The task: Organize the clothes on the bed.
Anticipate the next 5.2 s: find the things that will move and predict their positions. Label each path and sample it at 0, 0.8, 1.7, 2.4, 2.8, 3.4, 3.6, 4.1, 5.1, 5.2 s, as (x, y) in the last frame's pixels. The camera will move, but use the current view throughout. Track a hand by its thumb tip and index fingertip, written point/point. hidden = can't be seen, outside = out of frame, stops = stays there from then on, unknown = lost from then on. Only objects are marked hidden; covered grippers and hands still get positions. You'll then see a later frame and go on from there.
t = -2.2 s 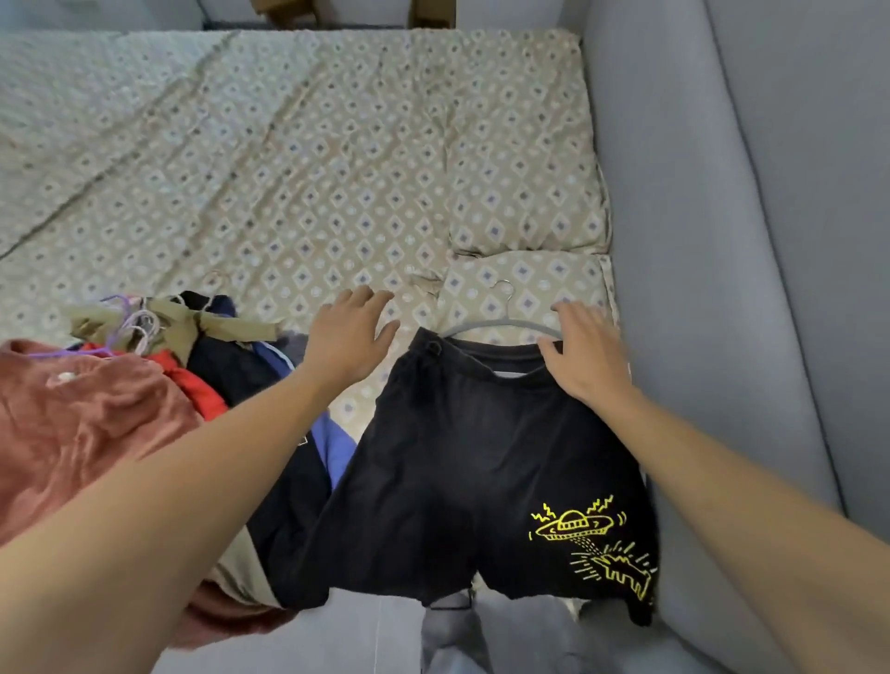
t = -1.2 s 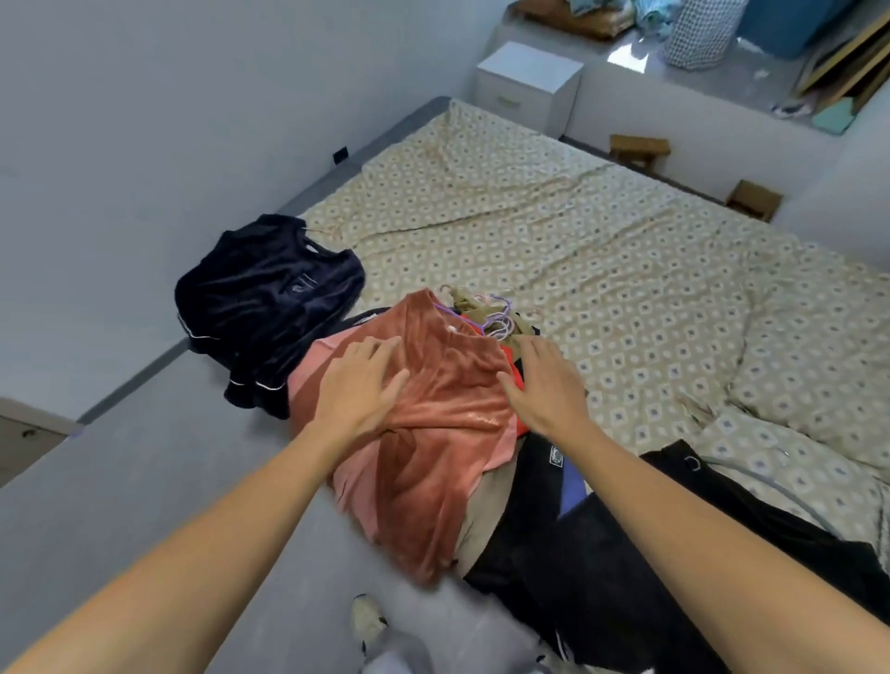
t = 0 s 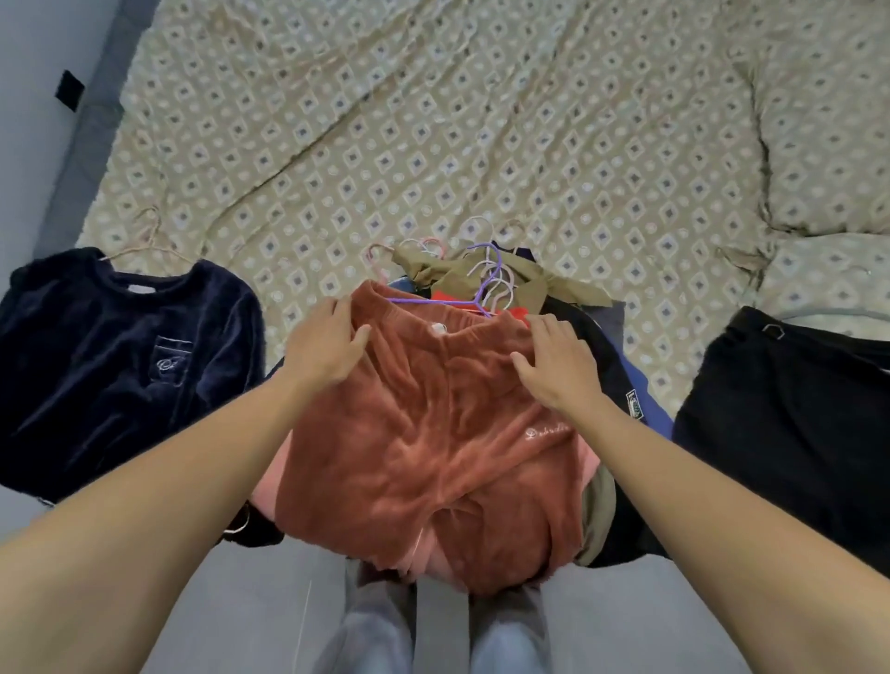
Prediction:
rust velour pants on purple hanger: (434, 431) (446, 421) (616, 265) outside hidden hidden hidden hidden outside outside
left hand: (365, 325)/(350, 309) (381, 281)/(379, 281) unknown
right hand: (513, 353)/(530, 320) (527, 309)/(545, 318) unknown

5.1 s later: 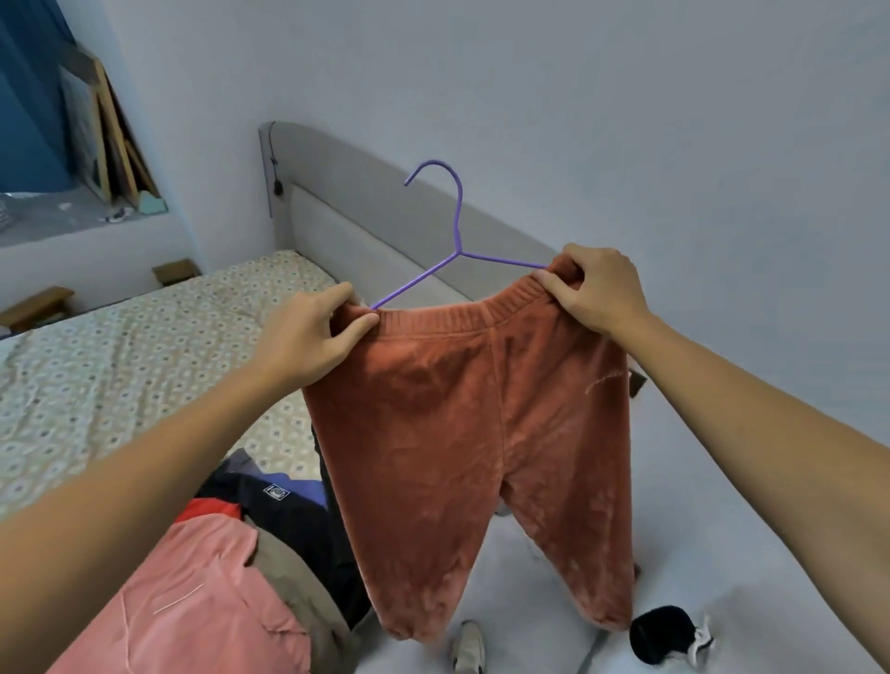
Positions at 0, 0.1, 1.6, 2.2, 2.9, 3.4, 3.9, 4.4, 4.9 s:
rust velour pants on purple hanger: (480, 445) (473, 452) (399, 439) stops
pink pajama shirt on hanger: (181, 611) (181, 611) (181, 611) (181, 611) (181, 611) (121, 654) outside outside hidden
left hand: (373, 319)/(352, 321) (374, 329)/(356, 331) (238, 409)/(222, 401) (4, 576)/outside (12, 615)/outside (10, 610)/outside outside outside unknown
right hand: (538, 273)/(562, 283) (515, 288)/(541, 296) (321, 361)/(323, 345) (136, 495)/(141, 469) (151, 548)/(161, 525) (148, 533)/(159, 528) (14, 482)/(42, 484) outside outside

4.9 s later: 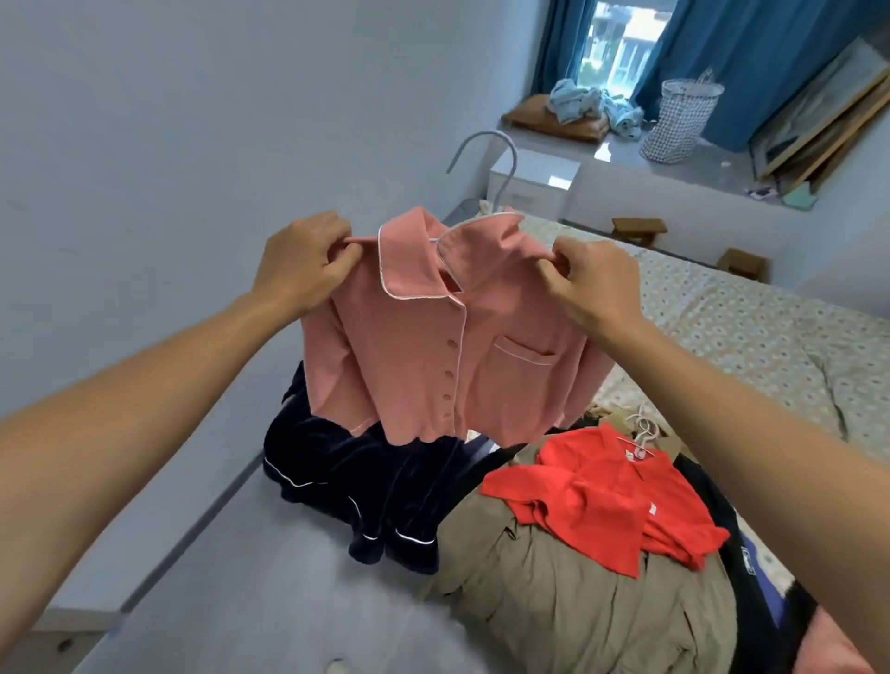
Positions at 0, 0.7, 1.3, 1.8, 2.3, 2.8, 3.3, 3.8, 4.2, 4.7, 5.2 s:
pink pajama shirt on hanger: (452, 341) (310, 436) (298, 442) (243, 457) (260, 484) (376, 419) (381, 411) stops
left hand: (353, 247)/(337, 258) (175, 357)/(160, 370) (179, 358)/(163, 366) (82, 365)/(60, 366) (197, 351)/(176, 352) (355, 324)/(352, 318) (379, 333)/(391, 315) (454, 387)/(468, 371) (597, 430)/(597, 413) (599, 442)/(594, 434) (610, 434)/(611, 436)
right hand: (540, 261)/(569, 276) (359, 368)/(386, 380) (326, 401)/(342, 416) (201, 465)/(204, 494) (298, 407)/(312, 426) (418, 349)/(433, 342) (425, 357)/(451, 349) (520, 442)/(551, 431) (663, 471)/(686, 462) (673, 486)/(683, 483) (688, 476)/(698, 485)

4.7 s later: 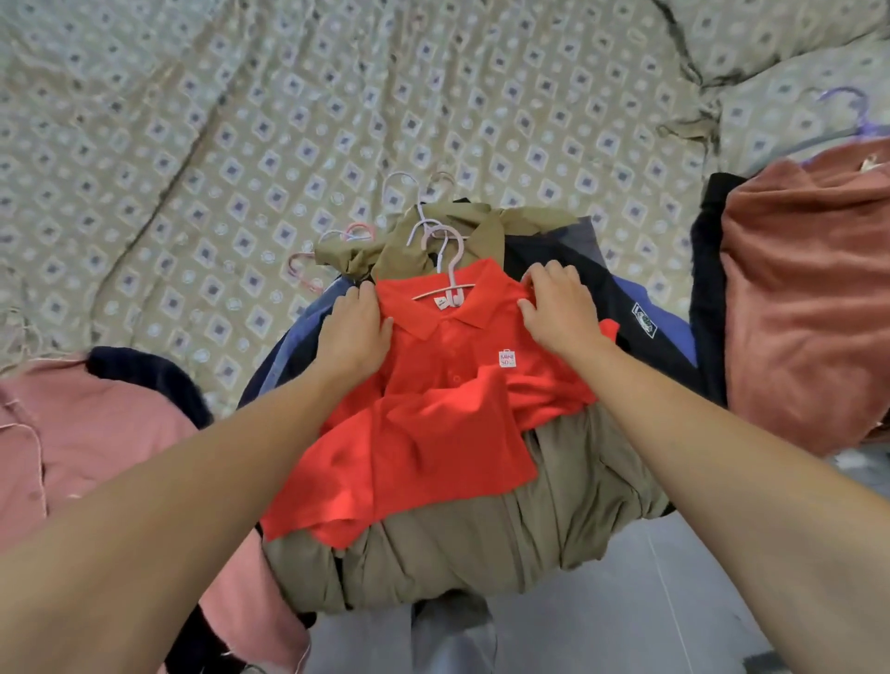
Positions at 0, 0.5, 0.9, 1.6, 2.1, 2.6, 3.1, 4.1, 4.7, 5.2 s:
red polo shirt on hanger: (445, 396) (446, 403) (322, 417) hidden hidden outside (13, 594) (46, 493) stops
olive hooded zip jacket on hanger: (480, 521) (480, 521) (480, 521) (480, 521) (480, 521) (480, 521) (480, 521) (480, 521) (480, 521) (478, 472)
left hand: (386, 321)/(371, 314) (379, 316)/(379, 321) (36, 222)/outside unknown
right hand: (520, 303)/(530, 286) (528, 294)/(548, 304) (517, 173)/(623, 242) unknown

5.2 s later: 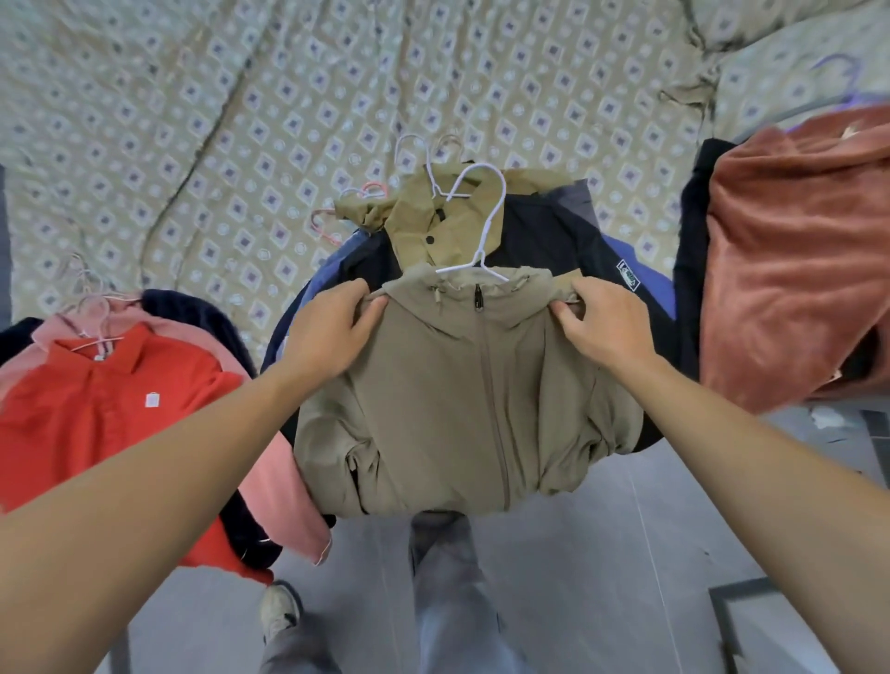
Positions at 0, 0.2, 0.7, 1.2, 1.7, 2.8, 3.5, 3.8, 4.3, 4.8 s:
olive hooded zip jacket on hanger: (473, 396) (477, 403) (407, 514) hidden hidden outside (124, 458) (133, 445) (121, 422) (121, 422)
left hand: (380, 296)/(357, 320) (364, 296)/(336, 321) outside unknown
right hand: (556, 303)/(579, 318) (589, 310)/(621, 326) (743, 386)/outside unknown

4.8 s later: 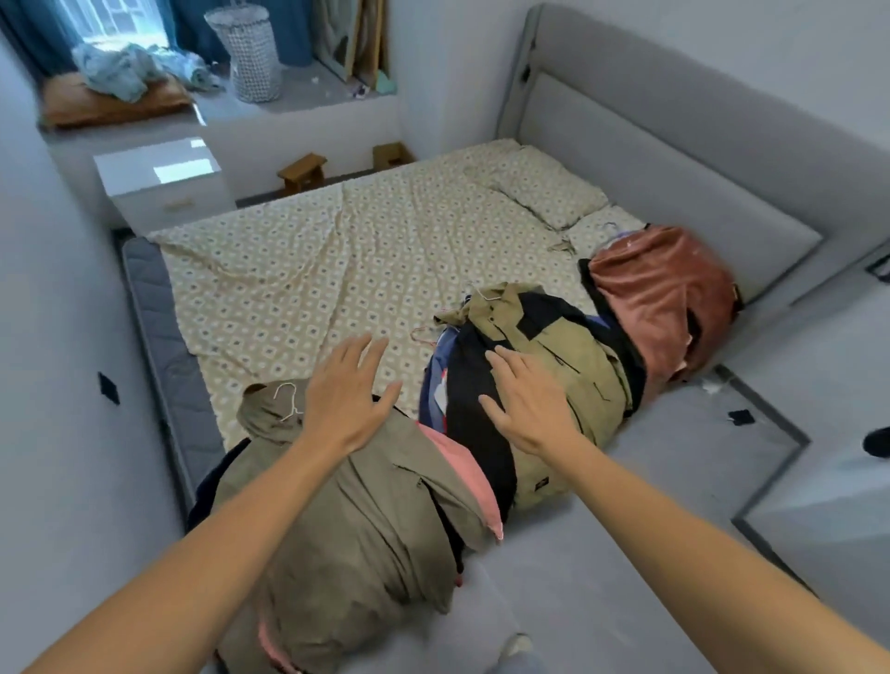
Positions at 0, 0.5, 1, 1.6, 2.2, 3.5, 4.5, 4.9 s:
khaki and black jacket on hanger: (535, 375) (535, 375) (535, 375) (535, 375) (534, 362) (588, 137) outside outside
left hand: (397, 378)/(380, 342) (545, 343)/(516, 319) (529, 299)/(501, 287) (495, 310)/(474, 304) (480, 324)/(476, 329) (426, 50)/(406, 78) outside outside
right hand: (482, 394)/(492, 353) (606, 348)/(606, 315) (587, 295)/(586, 270) (535, 292)/(529, 276) (532, 296)/(538, 296) (591, 51)/(615, 58) (526, 499)/(554, 491) (519, 575)/(533, 562)

